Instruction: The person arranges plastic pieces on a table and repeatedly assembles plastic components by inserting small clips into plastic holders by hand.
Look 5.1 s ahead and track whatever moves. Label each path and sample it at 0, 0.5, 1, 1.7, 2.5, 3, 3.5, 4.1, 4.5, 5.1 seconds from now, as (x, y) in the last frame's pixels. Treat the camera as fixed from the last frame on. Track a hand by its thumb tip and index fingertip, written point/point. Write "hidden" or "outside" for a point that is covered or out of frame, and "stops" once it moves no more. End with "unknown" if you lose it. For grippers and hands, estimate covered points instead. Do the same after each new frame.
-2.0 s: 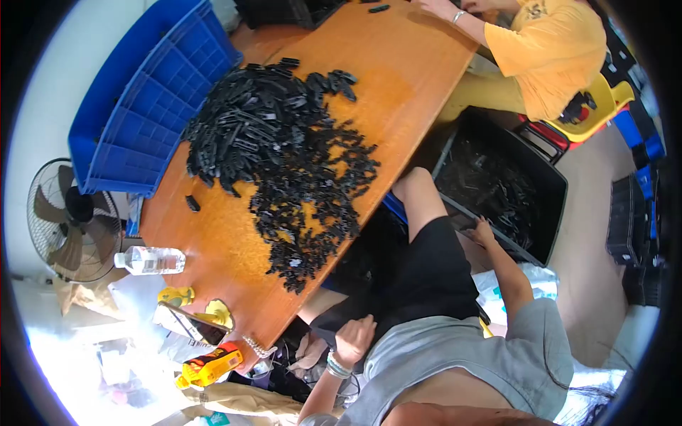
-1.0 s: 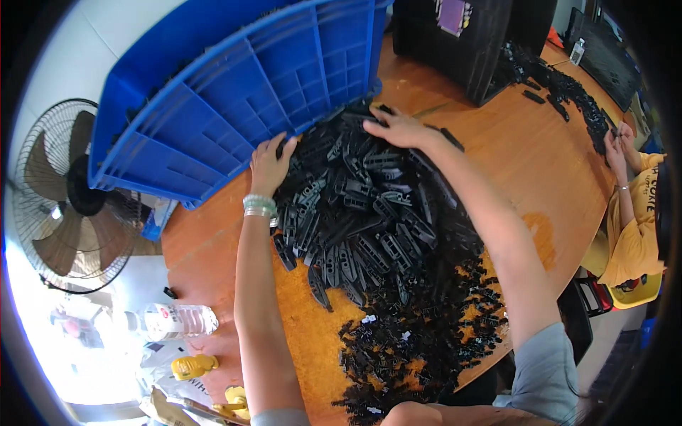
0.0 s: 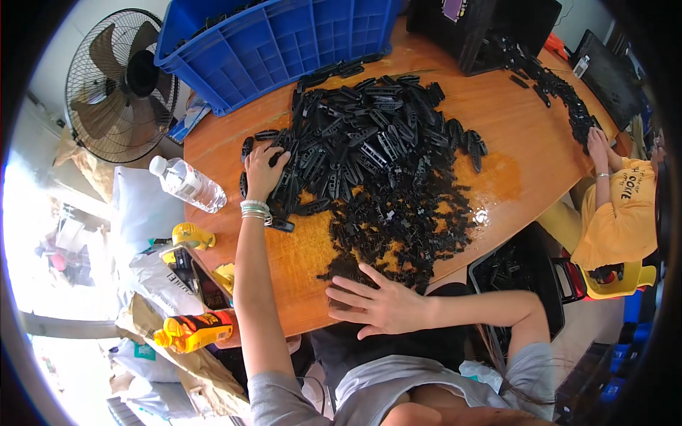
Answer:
black plastic holder: (280, 225) (280, 225) (287, 263) (377, 314) (373, 303) (381, 311) (418, 299) hidden hidden hidden
small black clip: hidden hidden hidden hidden (411, 294) (397, 301) hidden hidden hidden hidden
left hand: (286, 154)/(279, 149) (285, 185)/(276, 181) (290, 269)/(282, 264) (384, 323)/(375, 310) (379, 313)/(371, 302) (393, 318)/(384, 305) (410, 316)/(403, 307) (367, 314)/(356, 296) (280, 254)/(274, 238) (304, 301)/(296, 295)
right hand: (359, 339)/(332, 310) (350, 307)/(337, 284) (375, 317)/(366, 304) (405, 283)/(406, 276) (420, 297)/(419, 287) (402, 307)/(401, 300) (424, 305)/(419, 290) (416, 307)/(414, 290) (400, 334)/(399, 322) (356, 275)/(358, 272)

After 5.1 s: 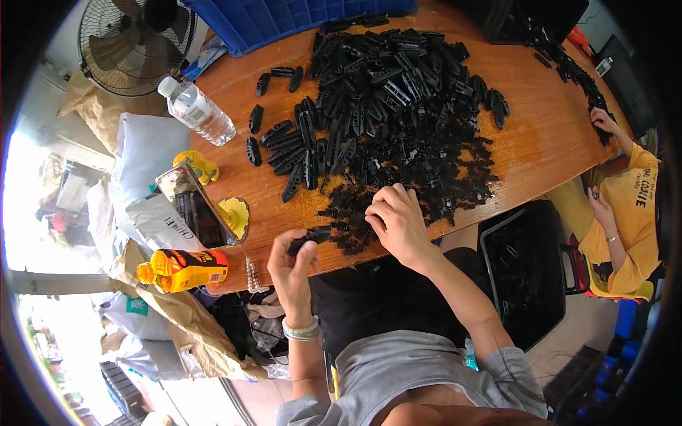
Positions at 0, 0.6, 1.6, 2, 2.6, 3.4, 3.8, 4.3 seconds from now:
black plastic holder: (309, 239) (349, 259) (375, 272) (389, 282) hidden hidden hidden hidden
black plastic holder: (310, 169) (310, 169) (310, 169) (310, 169) (307, 165) (369, 247) (391, 258) (381, 262)
left hand: (310, 240)/(301, 233) (357, 262)/(346, 251) (381, 281)/(368, 263) (389, 291)/(385, 271) (308, 170)/(294, 168) (373, 258)/(363, 243) (387, 266)/(376, 242) (380, 272)/(371, 256)
right hand: (368, 217)/(371, 213) (377, 247)/(381, 244) (397, 267)/(400, 261) (402, 288)/(400, 269) (388, 230)/(390, 230) (392, 240)/(389, 232) (401, 255)/(398, 250) (397, 267)/(399, 251)

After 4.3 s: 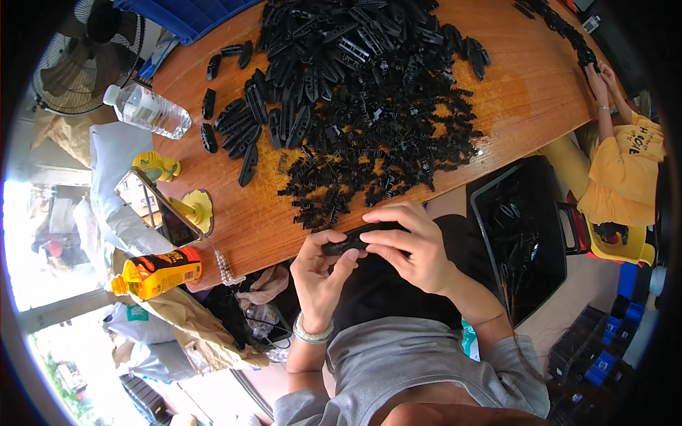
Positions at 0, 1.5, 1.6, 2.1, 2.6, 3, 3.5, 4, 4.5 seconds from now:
black plastic holder: (248, 165) (328, 236) (330, 243) (341, 244) hidden hidden hidden hidden hidden
black plastic holder: (244, 143) (244, 143) (244, 143) (244, 143) (244, 143) (246, 134) (317, 209) (330, 223) (338, 224)
left hand: (353, 252)/(341, 236) (338, 245)/(322, 230) (339, 244)/(323, 230) (343, 256)/(333, 243) (245, 169)/(236, 159) (246, 147)/(237, 133) (326, 212)/(307, 187) (341, 231)/(329, 212) (341, 235)/(336, 218)
right hand: (370, 247)/(369, 228) (362, 225)/(357, 218) (359, 239)/(352, 232) (361, 248)/(359, 223) (345, 203)/(343, 197) (355, 177)/(355, 171) (361, 198)/(359, 191) (352, 219)/(358, 213) (357, 229)/(356, 211)

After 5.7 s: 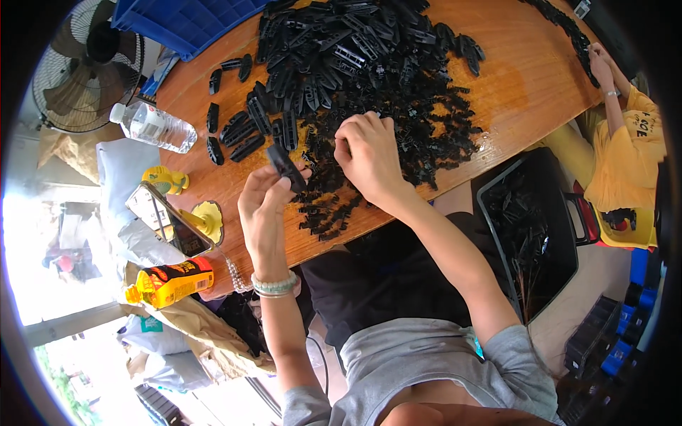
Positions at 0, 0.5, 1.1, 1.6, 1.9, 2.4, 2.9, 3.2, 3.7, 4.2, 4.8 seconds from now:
black plastic holder: (286, 168) (313, 216) (328, 213) hidden hidden hidden hidden hidden hidden hidden hidden
black plastic holder: (278, 133) (278, 133) (278, 133) (278, 133) (276, 135) (316, 195) (328, 206) (356, 226) hidden hidden hidden
black plastic holder: (247, 148) (247, 148) (247, 148) (247, 148) (247, 148) (247, 148) (247, 148) (247, 148) (253, 152) (300, 180) (292, 201)
left hand: (288, 179)/(284, 166) (334, 222)/(307, 199) (328, 224)/(321, 210) (281, 150)/(270, 146) (278, 145)/(266, 149) (317, 203)/(309, 185) (325, 209)/(318, 196) (334, 217)/(330, 191) (255, 155)/(241, 154) (295, 182)/(285, 169) (295, 206)/(285, 196)
right hand: (345, 140)/(343, 138) (344, 211)/(343, 205) (349, 216)/(341, 193) (369, 202)/(371, 195) (349, 142)/(352, 140) (348, 177)/(340, 169) (346, 211)/(336, 183) (371, 227)/(363, 211) (340, 130)/(345, 130) (361, 131)/(355, 128) (333, 142)/(334, 138)

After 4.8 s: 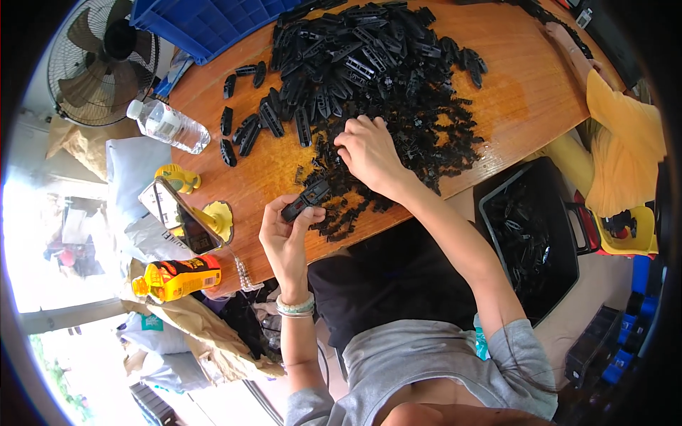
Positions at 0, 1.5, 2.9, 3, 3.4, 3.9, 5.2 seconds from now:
black plastic holder: (306, 199) (298, 223) (364, 235) (379, 246) hidden hidden hidden
left hand: (306, 207)/(297, 197) (302, 228)/(292, 218) (362, 244)/(346, 231) (374, 254)/(360, 241) (315, 256)/(301, 247) (289, 220)/(261, 213) (285, 225)/(272, 216)
right hand: (342, 148)/(343, 145) (351, 148)/(348, 145) (377, 244)/(371, 218) (389, 252)/(384, 230) (453, 226)/(452, 215) (465, 323)/(464, 327) (470, 311)/(470, 294)

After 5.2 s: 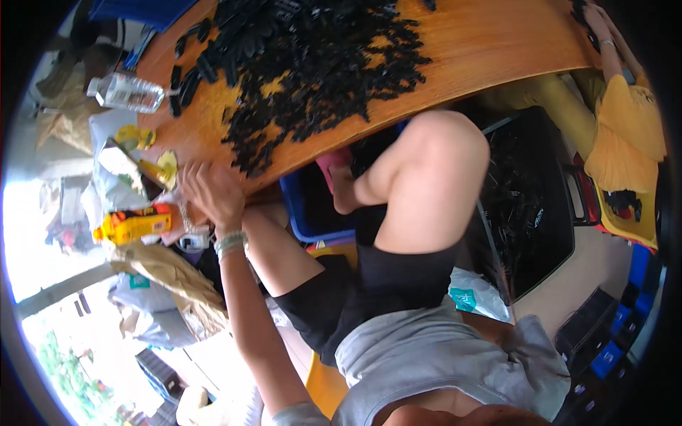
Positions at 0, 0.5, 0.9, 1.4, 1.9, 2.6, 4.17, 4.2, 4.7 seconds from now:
left hand: (222, 166)/(208, 159) (240, 162)/(224, 143) (263, 183)/(231, 144) (270, 180)/(232, 134) (263, 177)/(230, 133) (261, 191)/(225, 144) (258, 192)/(234, 150) (259, 192)/(234, 149) (261, 187)/(231, 143)
right hand: (445, 271)/(446, 251) (438, 252)/(440, 232) (437, 265)/(444, 248) (433, 284)/(442, 270) (450, 298)/(461, 285) (454, 282)/(461, 270) (471, 295)/(475, 288) (470, 296)/(475, 289) (451, 315)/(455, 310)

